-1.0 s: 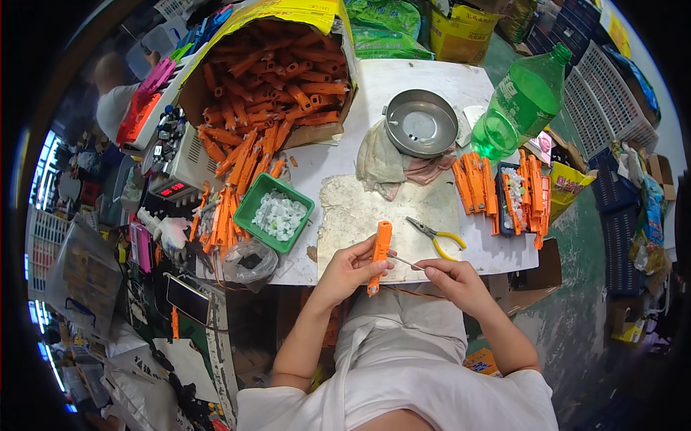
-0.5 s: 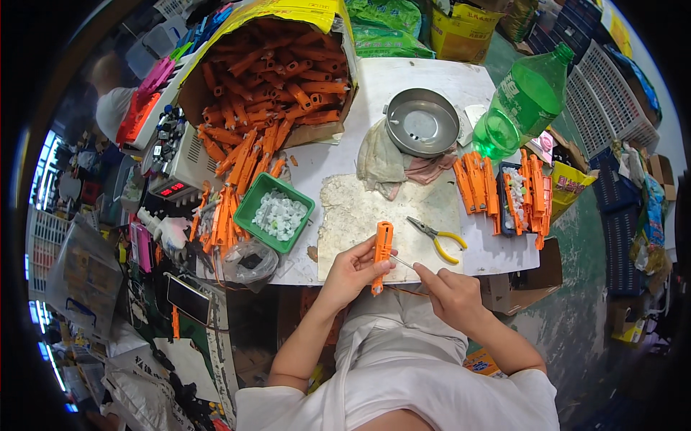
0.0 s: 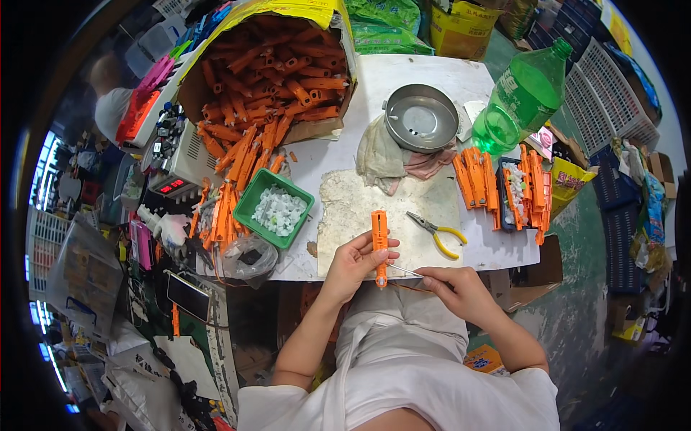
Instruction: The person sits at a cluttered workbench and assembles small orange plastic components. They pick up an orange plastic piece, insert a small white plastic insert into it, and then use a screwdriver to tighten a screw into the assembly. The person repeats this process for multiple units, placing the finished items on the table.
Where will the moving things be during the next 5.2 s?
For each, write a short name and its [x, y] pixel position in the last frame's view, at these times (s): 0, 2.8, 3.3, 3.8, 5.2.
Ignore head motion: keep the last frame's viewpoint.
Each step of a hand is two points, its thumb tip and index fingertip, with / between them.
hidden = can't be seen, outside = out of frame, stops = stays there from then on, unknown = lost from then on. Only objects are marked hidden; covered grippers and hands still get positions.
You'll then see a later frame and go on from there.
orange plastic pen body with motor: [380, 248] [380, 227] [385, 238] [380, 248] [379, 252]
orange plastic cover half: [380, 246] [379, 224] [383, 236] [383, 223] [395, 191]
small screwdriver with blue collar: [418, 275] [437, 195] stops
left hand: [387, 251]/[387, 230] [378, 229]/[378, 210] [377, 241]/[371, 215] [251, 383]/[221, 331] [367, 255]/[369, 246]

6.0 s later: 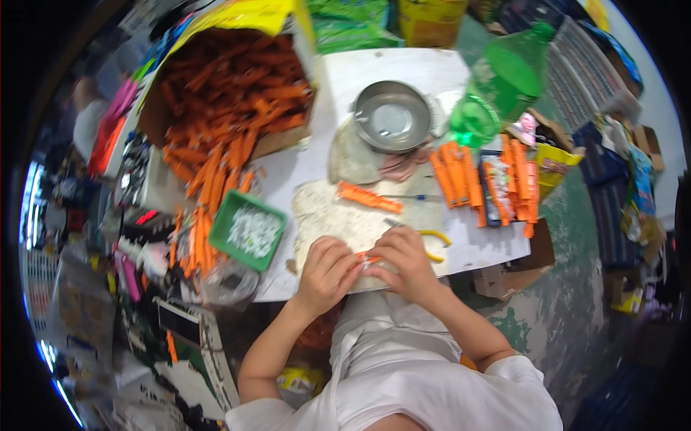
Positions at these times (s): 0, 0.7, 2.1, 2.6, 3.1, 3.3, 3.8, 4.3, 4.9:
thin metal pin: hidden [517, 250] [423, 264] [421, 267] [420, 270] [418, 270] [378, 274] [379, 275] [382, 270]
left hand: [358, 268]/[357, 260] [493, 218]/[497, 209] [246, 240]/[245, 235] [246, 233]/[244, 232] [256, 234]/[251, 231] [248, 234]/[243, 231] [371, 282]/[378, 281] [371, 283]/[384, 277] [368, 278]/[382, 274]
right hand: [368, 274]/[373, 257] [517, 248]/[513, 248] [424, 261]/[430, 264] unknown

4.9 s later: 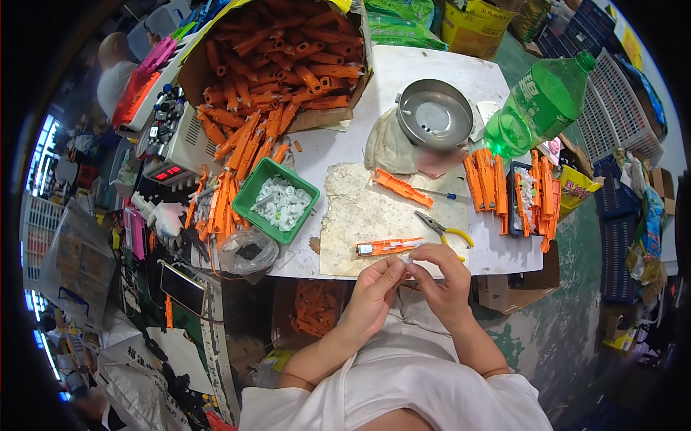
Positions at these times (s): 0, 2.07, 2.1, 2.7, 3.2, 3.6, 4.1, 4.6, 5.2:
orange plastic cover half: [403, 187] [380, 205] [382, 199] [388, 261] [384, 249] [383, 248] [387, 247] stops
left hand: [396, 265]/[409, 264] [359, 269]/[345, 243] [359, 269]/[345, 243] [356, 265]/[342, 240] [365, 264]/[356, 244] [366, 259]/[361, 241] [368, 256]/[368, 244] stops
right hand: [409, 267]/[415, 256] [395, 210]/[389, 196] [395, 209]/[390, 194] [394, 272]/[390, 252] [398, 264]/[395, 243] [396, 258]/[392, 239] [414, 252]/[419, 236] [405, 251]/[414, 229] [413, 252]/[421, 234]

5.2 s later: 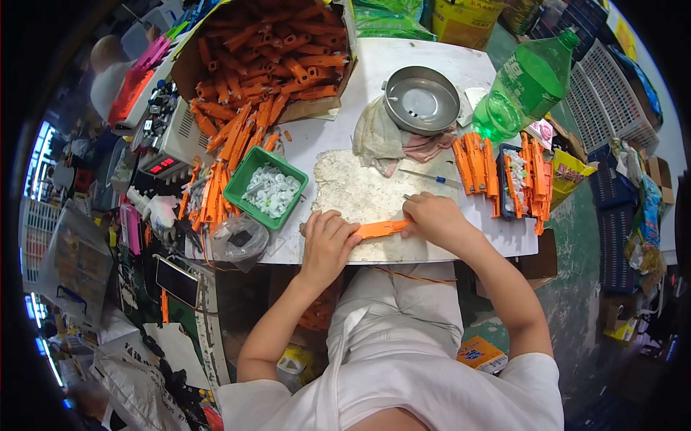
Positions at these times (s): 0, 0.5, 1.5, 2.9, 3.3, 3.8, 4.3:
orange plastic pen body with motor: [381, 230] [392, 225] [393, 243] [382, 234] [393, 247] [393, 258] [394, 266]
orange plastic cover half: [381, 228] [392, 224] [392, 245] [381, 236] [393, 248] [392, 259] [394, 266]
left hand: [357, 239]/[357, 225] [382, 236]/[380, 220] [386, 250]/[406, 244] [367, 234]/[391, 226] [375, 236]/[407, 245] [382, 256]/[405, 251] [391, 263]/[409, 261]
right hand: [404, 238]/[412, 220] [401, 234]/[405, 218] [429, 217]/[423, 200] [618, 399]/[635, 369] [406, 210]/[395, 201] [392, 263]/[378, 232] [394, 267]/[383, 243]

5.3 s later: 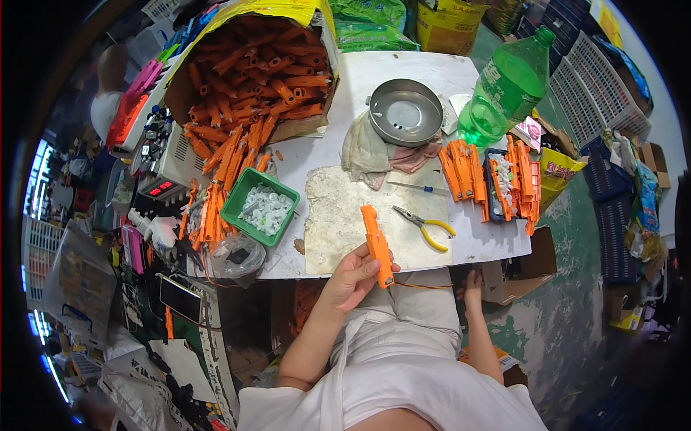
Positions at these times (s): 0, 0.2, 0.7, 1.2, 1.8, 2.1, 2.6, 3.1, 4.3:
orange plastic pen body with motor: [377, 247] [375, 246] [370, 242] [373, 227] [373, 209] [419, 156] [419, 162] [420, 161] [420, 153]
orange plastic cover half: [377, 247] [375, 246] [370, 242] [373, 227] [373, 209] [419, 156] [419, 162] [420, 161] [420, 153]
yellow power plug with orange wire: hidden hidden [497, 279] [409, 270] [400, 247] [433, 191] [430, 196] [429, 195] [437, 187]
left hand: [376, 264]/[384, 247] [378, 262]/[384, 243] [374, 255]/[378, 240] [389, 240]/[379, 216] [378, 227]/[364, 205] [380, 234]/[377, 221] [380, 233]/[383, 228] [380, 233]/[386, 228] [384, 231]/[388, 226]
right hand: [471, 269]/[466, 273] [454, 262]/[457, 265] [507, 271]/[501, 266] [383, 272]/[402, 253] [384, 239]/[397, 235] [416, 186]/[430, 192] [416, 189]/[432, 198] [416, 188]/[432, 198] [419, 180]/[427, 185]

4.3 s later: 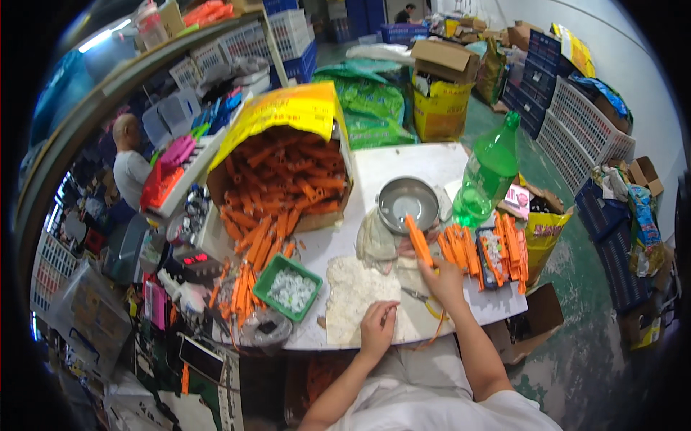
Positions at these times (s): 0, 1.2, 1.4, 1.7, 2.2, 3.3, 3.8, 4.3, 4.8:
yellow power plug with orange wire: [435, 268] [451, 340] [452, 334] [448, 337] [443, 340] [432, 348] [431, 349] [433, 345] [429, 342]
left hand: [392, 309]/[396, 304] [375, 197]/[375, 193] [376, 195]/[378, 189] [377, 190]/[381, 184] [382, 189]/[385, 182] [381, 198]/[380, 184] [383, 200]/[376, 183] [372, 205]/[372, 190] [311, 212]/[312, 191]
right hand: [419, 264]/[427, 268] [430, 336]/[430, 336] [431, 331]/[431, 330] [428, 334]/[429, 332] [423, 338]/[425, 336] [411, 348]/[415, 344] [410, 348]/[414, 344] [413, 346]/[418, 344] [406, 341]/[412, 338]

